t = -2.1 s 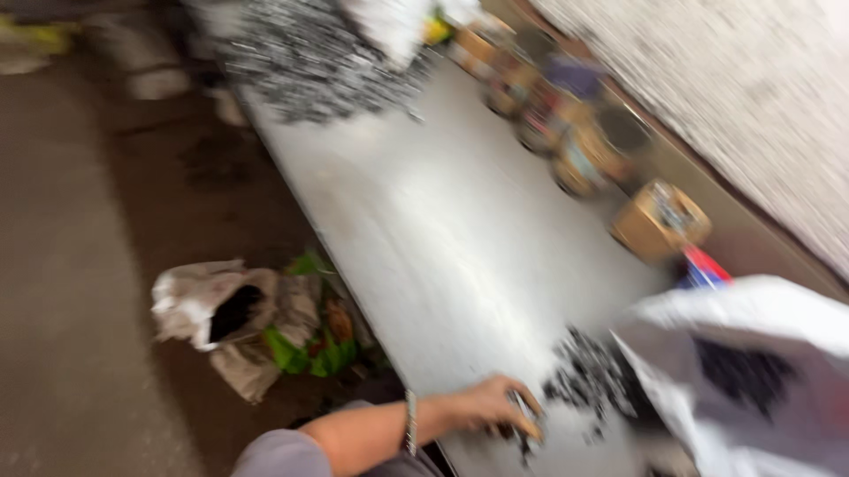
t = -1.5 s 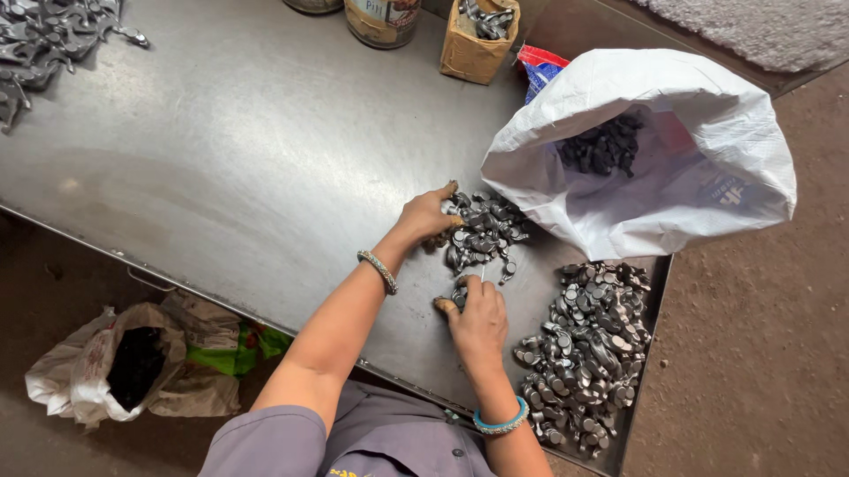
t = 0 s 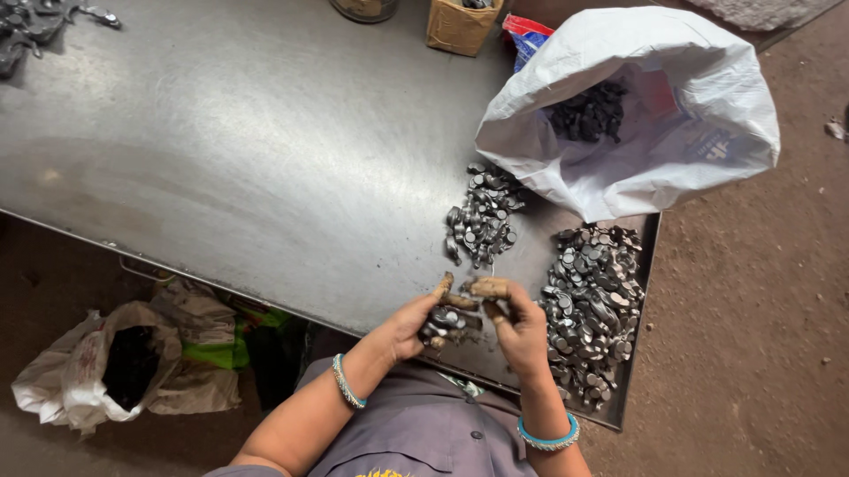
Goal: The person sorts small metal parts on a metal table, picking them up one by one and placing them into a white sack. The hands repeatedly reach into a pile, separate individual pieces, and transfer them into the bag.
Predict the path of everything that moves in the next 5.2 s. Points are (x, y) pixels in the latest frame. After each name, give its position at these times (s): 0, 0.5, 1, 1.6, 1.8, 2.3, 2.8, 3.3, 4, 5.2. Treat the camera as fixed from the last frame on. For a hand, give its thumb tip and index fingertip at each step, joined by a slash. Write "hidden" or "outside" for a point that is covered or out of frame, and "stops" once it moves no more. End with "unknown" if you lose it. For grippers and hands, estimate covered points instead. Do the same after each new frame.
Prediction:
handful of small metal parts: (446, 325) (436, 264) (447, 278) (446, 323) (443, 338) (438, 345) (438, 348) (439, 345) (432, 337) (434, 338)
left hand: (447, 285)/(468, 305) (451, 255)/(435, 212) (466, 277)/(460, 234) (447, 283)/(465, 305) (447, 295)/(461, 317) (446, 304)/(460, 327) (448, 307)/(458, 335) (450, 307)/(469, 327) (432, 304)/(455, 316) (439, 305)/(460, 319)
right hand: (487, 307)/(480, 292) (470, 311)/(479, 289) (523, 308)/(513, 292) (485, 277)/(492, 255) (470, 272)/(475, 242) (496, 313)/(487, 283) (488, 311)/(498, 287) (508, 307)/(498, 295) (449, 286)/(456, 272) (508, 299)/(490, 290)

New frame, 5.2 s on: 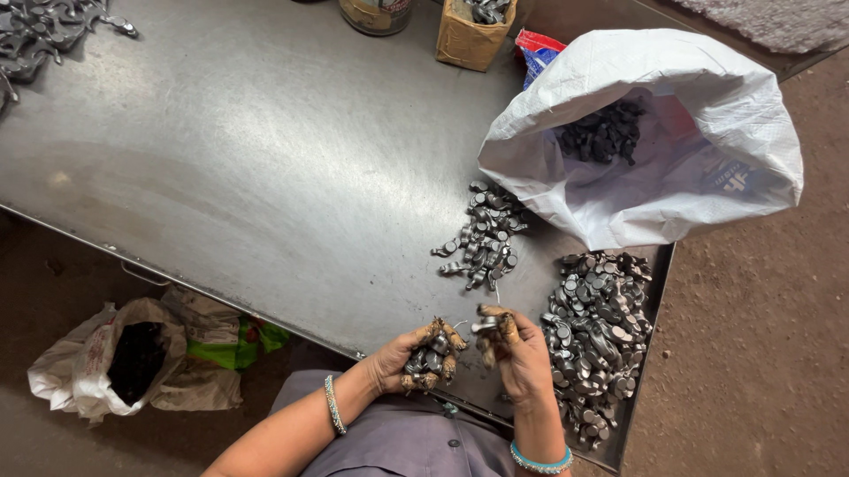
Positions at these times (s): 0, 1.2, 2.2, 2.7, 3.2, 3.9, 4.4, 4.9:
left hand: (435, 325)/(456, 341) (521, 230)/(521, 210) (455, 296)/(455, 275) (472, 311)/(477, 297) (441, 275)/(445, 266) (470, 253)/(454, 240) (450, 254)/(435, 254) (450, 276)/(440, 272)
right hand: (507, 324)/(489, 313) (461, 333)/(470, 311) (474, 336)/(502, 309) (497, 329)/(494, 309) (459, 350)/(470, 335) (732, 438)/(745, 439) (659, 365)/(669, 366) (457, 285)/(459, 261)

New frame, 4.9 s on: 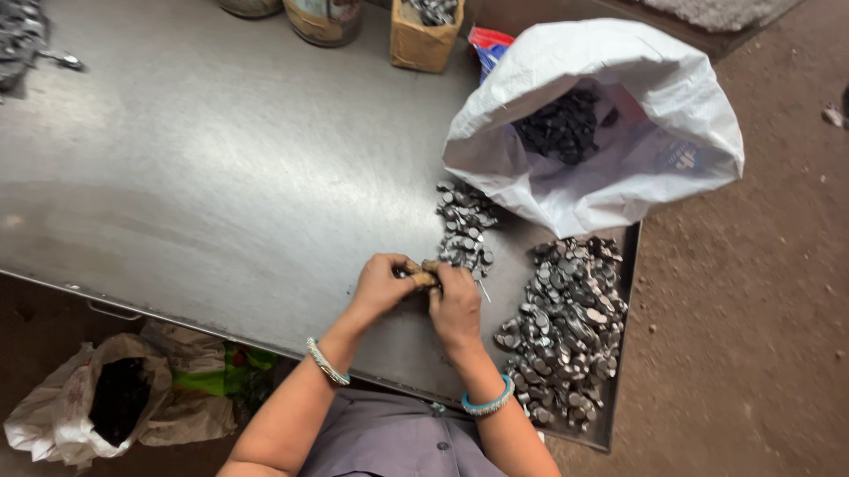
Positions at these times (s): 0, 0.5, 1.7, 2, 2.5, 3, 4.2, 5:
small heap of metal parts: (464, 228) (464, 228) (464, 228) (464, 228) (464, 228) (464, 228) (464, 228) (461, 203)
left hand: (426, 277)/(418, 274) (455, 250)/(437, 235) (409, 307)/(404, 282) (405, 303)/(410, 289) (435, 316)/(439, 319) (440, 303)/(445, 322) (446, 266)/(438, 227) (435, 229)/(454, 180)
right hand: (434, 285)/(433, 261) (491, 328)/(496, 313) (437, 318)/(444, 292) (491, 360)/(495, 341) (470, 327)/(471, 303) (479, 321)/(474, 306) (477, 326)/(485, 299) (491, 161)/(508, 157)

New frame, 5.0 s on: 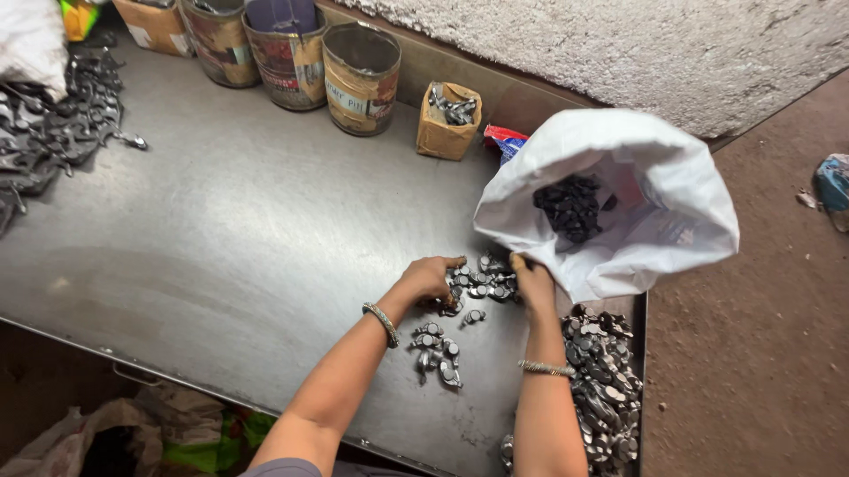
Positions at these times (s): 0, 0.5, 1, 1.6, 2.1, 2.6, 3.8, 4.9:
small heap of metal parts: (480, 281) (456, 302) (453, 330) stops
small metal part: hidden hidden hidden (449, 414) (489, 402) (494, 398) hidden hidden
left hand: (452, 303)/(470, 257) (429, 319)/(458, 271) (404, 386)/(392, 326) (434, 388)/(410, 344) (431, 390)/(413, 356) (435, 393)/(421, 364) (436, 375)/(425, 342) (420, 356)/(406, 354)
right hand: (506, 242)/(520, 238) (463, 288)/(467, 271) (446, 395)/(447, 366) (452, 434)/(449, 408) (496, 414)/(502, 376) (503, 413)/(505, 381) (536, 435)/(545, 429) (437, 400)/(446, 361)

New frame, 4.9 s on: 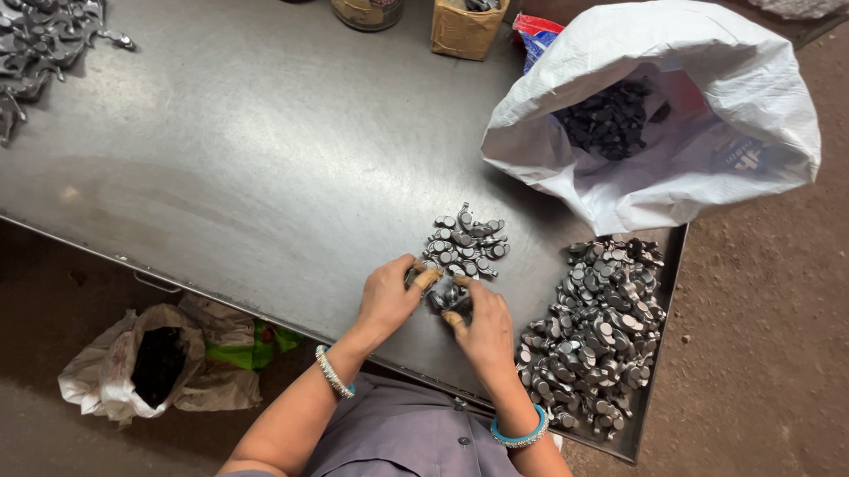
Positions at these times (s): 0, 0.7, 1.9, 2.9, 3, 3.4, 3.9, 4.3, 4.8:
handful of small metal parts: (415, 277) (422, 293) (412, 310) (425, 301) (421, 289) (424, 297) (428, 307) (435, 317) (446, 320)
left hand: (433, 273)/(419, 272) (436, 310)/(416, 267) (416, 277)/(427, 290) (455, 302)/(452, 292) (442, 294)/(431, 280) (451, 280)/(438, 275) (451, 292)/(442, 300) (456, 292)/(461, 306) (461, 294)/(467, 303)
right hand: (448, 317)/(458, 279) (482, 324)/(504, 301) (463, 312)/(467, 288) (516, 338)/(515, 314) (535, 351)/(530, 332) (539, 346)/(550, 335) (480, 307)/(485, 279) (490, 307)/(492, 289) (503, 294)/(499, 299)

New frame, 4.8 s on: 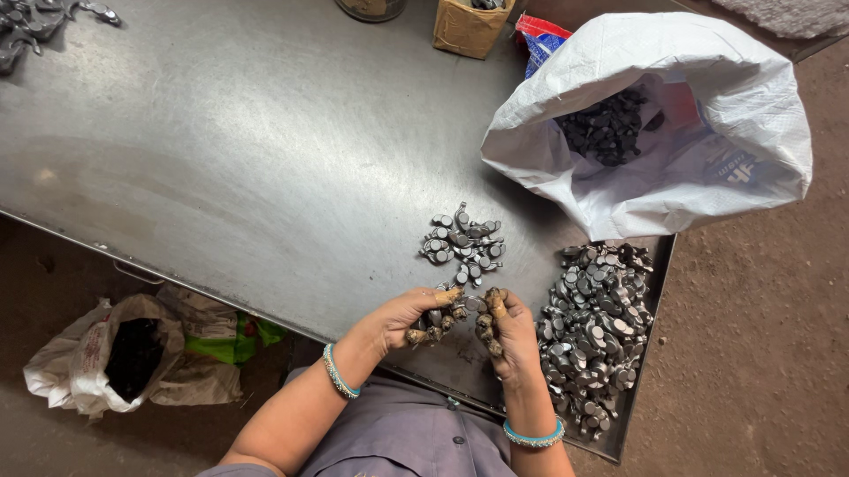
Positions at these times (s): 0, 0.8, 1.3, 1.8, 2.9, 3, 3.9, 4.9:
handful of small metal parts: (436, 319) (408, 277) (414, 286) (429, 307) (414, 294) (417, 294) (394, 291) (411, 285)
small metal part: hidden (462, 282) (460, 310) (496, 305) (556, 363) (558, 368) hidden hidden
small metal part: hidden hidden hidden hidden hidden hidden (466, 297) (504, 338)
left hand: (452, 293)/(458, 302) (422, 259)/(426, 247) (439, 277)/(429, 251) (452, 300)/(450, 275) (438, 314)/(420, 295) (440, 315)/(422, 296) (420, 288)/(415, 287) (437, 284)/(434, 280)
right hand: (494, 295)/(489, 300) (459, 298)/(462, 270) (461, 323)/(463, 299) (511, 309)/(498, 297) (546, 374)/(559, 354) (547, 378)/(559, 357) (457, 309)/(472, 281) (508, 347)/(508, 326)

